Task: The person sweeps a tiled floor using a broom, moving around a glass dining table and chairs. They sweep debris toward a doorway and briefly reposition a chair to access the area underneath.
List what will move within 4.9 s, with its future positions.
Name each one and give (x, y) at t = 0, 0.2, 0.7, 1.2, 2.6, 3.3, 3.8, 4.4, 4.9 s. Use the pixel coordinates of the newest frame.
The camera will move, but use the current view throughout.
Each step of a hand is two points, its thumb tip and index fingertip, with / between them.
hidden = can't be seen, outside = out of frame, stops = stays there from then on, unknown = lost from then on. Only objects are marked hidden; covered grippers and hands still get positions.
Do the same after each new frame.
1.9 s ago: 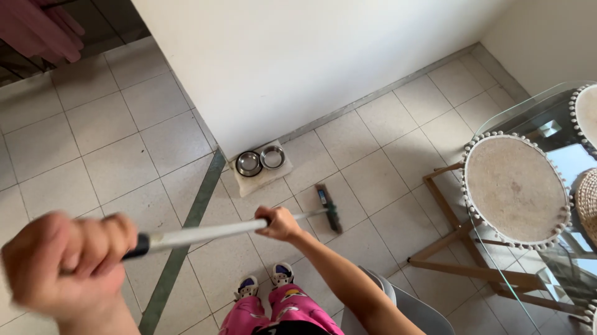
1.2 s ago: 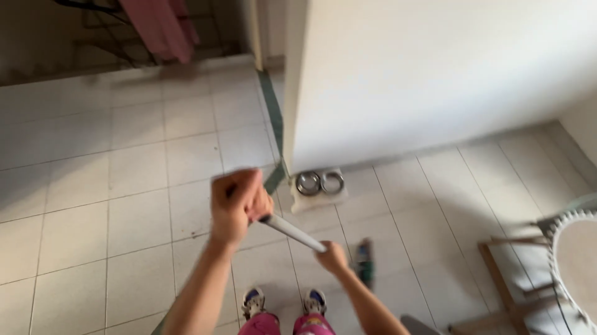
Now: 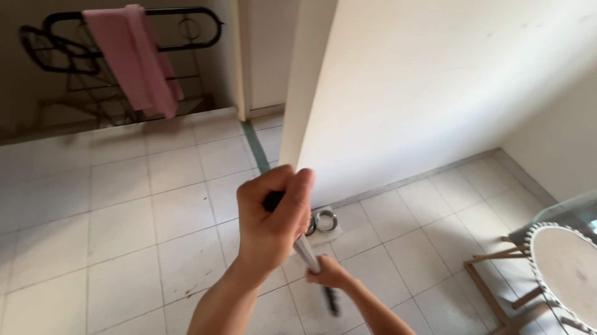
broom with gray handle: (313, 264) (348, 266) (379, 254) (512, 197) (535, 106) (513, 95) (537, 120) stops
gray chair with wooden legs: (571, 220) (571, 220) (571, 220) (571, 220) (571, 220) (571, 220) (571, 220) (571, 220) outside
left hand: (311, 178)/(289, 217) (320, 199)/(316, 228) (522, 182)/(494, 176) outside/(565, 176) (541, 107)/(535, 107) (532, 123)/(521, 129) (589, 168)/(580, 175) (593, 196)/(586, 197) outside
right hand: (310, 277)/(313, 276) (343, 279)/(342, 282) (339, 268)/(336, 271) (432, 226)/(432, 221) (518, 123)/(520, 117) (509, 127)/(513, 120) (555, 183)/(571, 185) (579, 199)/outside (580, 189)/(596, 196)

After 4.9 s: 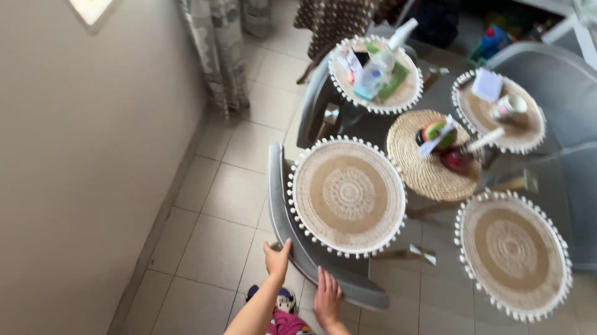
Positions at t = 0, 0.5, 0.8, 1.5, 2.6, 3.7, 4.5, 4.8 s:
broom with gray handle: outside outside outside outside outside (219, 92) outside outside
gray chair with wooden legs: (317, 237) (305, 234) (290, 231) (201, 192) (200, 167) stops
left hand: (289, 239)/(267, 242) (294, 244)/(267, 238) (271, 247)/(253, 242) (142, 204)/(112, 197) outside (265, 123)/(272, 120) (303, 35)/(302, 37) (312, 8)/(312, 9)
right hand: (318, 290)/(319, 267) (337, 296)/(342, 267) (325, 308)/(320, 285) (149, 247)/(155, 236) outside (212, 81)/(225, 95) outside outside

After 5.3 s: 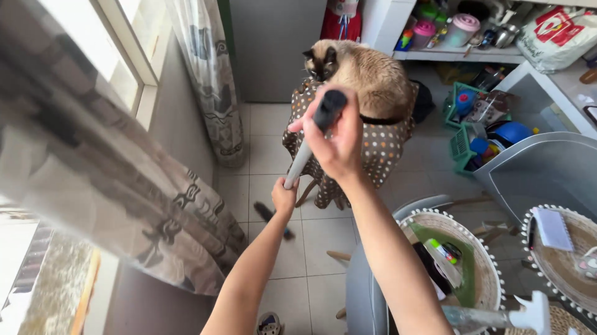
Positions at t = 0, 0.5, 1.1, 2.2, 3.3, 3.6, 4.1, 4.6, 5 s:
broom with gray handle: (291, 181) (298, 143) (309, 154) (293, 196) (318, 275) (344, 256) (330, 279) (317, 304) (304, 310)
left hand: (298, 179)/(290, 189) (307, 154)/(299, 158) (316, 177)/(310, 175) (298, 218)/(300, 216) (314, 301)/(310, 293) (335, 275)/(338, 271) (317, 298)/(317, 297) (301, 327)/(301, 325) (293, 319)/(288, 301)
right hand: (309, 118)/(320, 95) (338, 151)/(339, 155) (345, 147)/(349, 151) (303, 224)/(309, 227) outside outside outside outside outside

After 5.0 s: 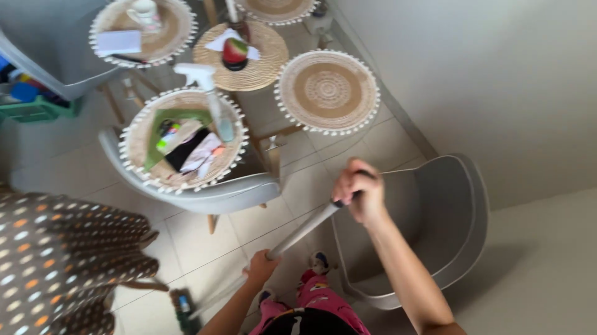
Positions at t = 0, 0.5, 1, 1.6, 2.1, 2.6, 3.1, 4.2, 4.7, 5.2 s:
broom with gray handle: (276, 252) (391, 165) (430, 96) (442, 40) (437, 33) (437, 0) outside outside (432, 39) (455, 17)
left hand: (286, 253)/(274, 263) (387, 186)/(379, 187) (420, 123)/(416, 125) (434, 81)/(428, 79) (425, 72)/(416, 77) (427, 39)/(420, 45) (419, 25)/(412, 33) (443, 28)/(437, 30) (413, 68)/(409, 70) (425, 49)/(424, 52)
right hand: (353, 186)/(363, 181) (523, 77)/(528, 72) outside outside outside outside outside outside outside outside

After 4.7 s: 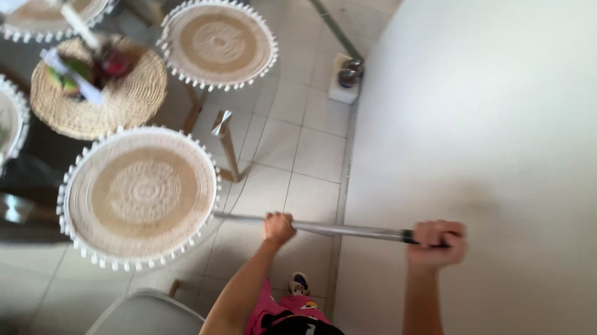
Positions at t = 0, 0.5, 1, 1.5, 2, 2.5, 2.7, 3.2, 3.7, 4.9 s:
broom with gray handle: (298, 225) (321, 228) (324, 234) (282, 243) (363, 199) (410, 186) (410, 165) (388, 88) (383, 42) outside
left hand: (292, 228)/(291, 227) (309, 223)/(309, 223) (324, 227)/(318, 229) (282, 240)/(274, 229) (357, 197)/(341, 202) (399, 179)/(388, 184) (395, 161)/(386, 165) (370, 105)/(365, 111) (368, 75)/(365, 82) (372, 6)/(364, 17)
right hand: (445, 237)/(442, 234) (489, 236)/(484, 242) (485, 252)/(483, 258) (412, 241)/(414, 249) (516, 136)/(511, 146) (541, 1)/(544, 26) outside/(551, 22) outside outside outside

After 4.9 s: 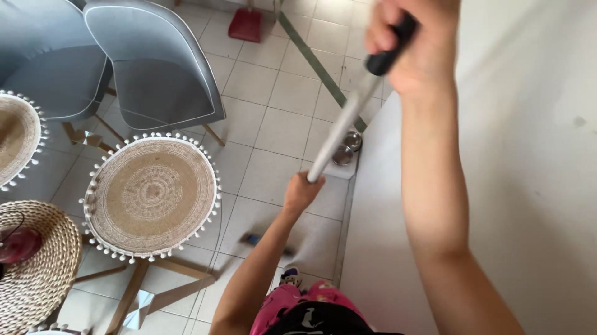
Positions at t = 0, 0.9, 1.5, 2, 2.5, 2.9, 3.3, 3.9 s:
broom with gray handle: (315, 173) (310, 100) (349, 14) outside outside outside outside outside
left hand: (322, 179)/(315, 184) (311, 136)/(301, 143) (349, 57)/(340, 64) (347, 19)/(338, 25) (335, 10)/(325, 12) outside outside outside
right hand: (384, 5)/(393, 29) outside outside outside outside outside outside outside

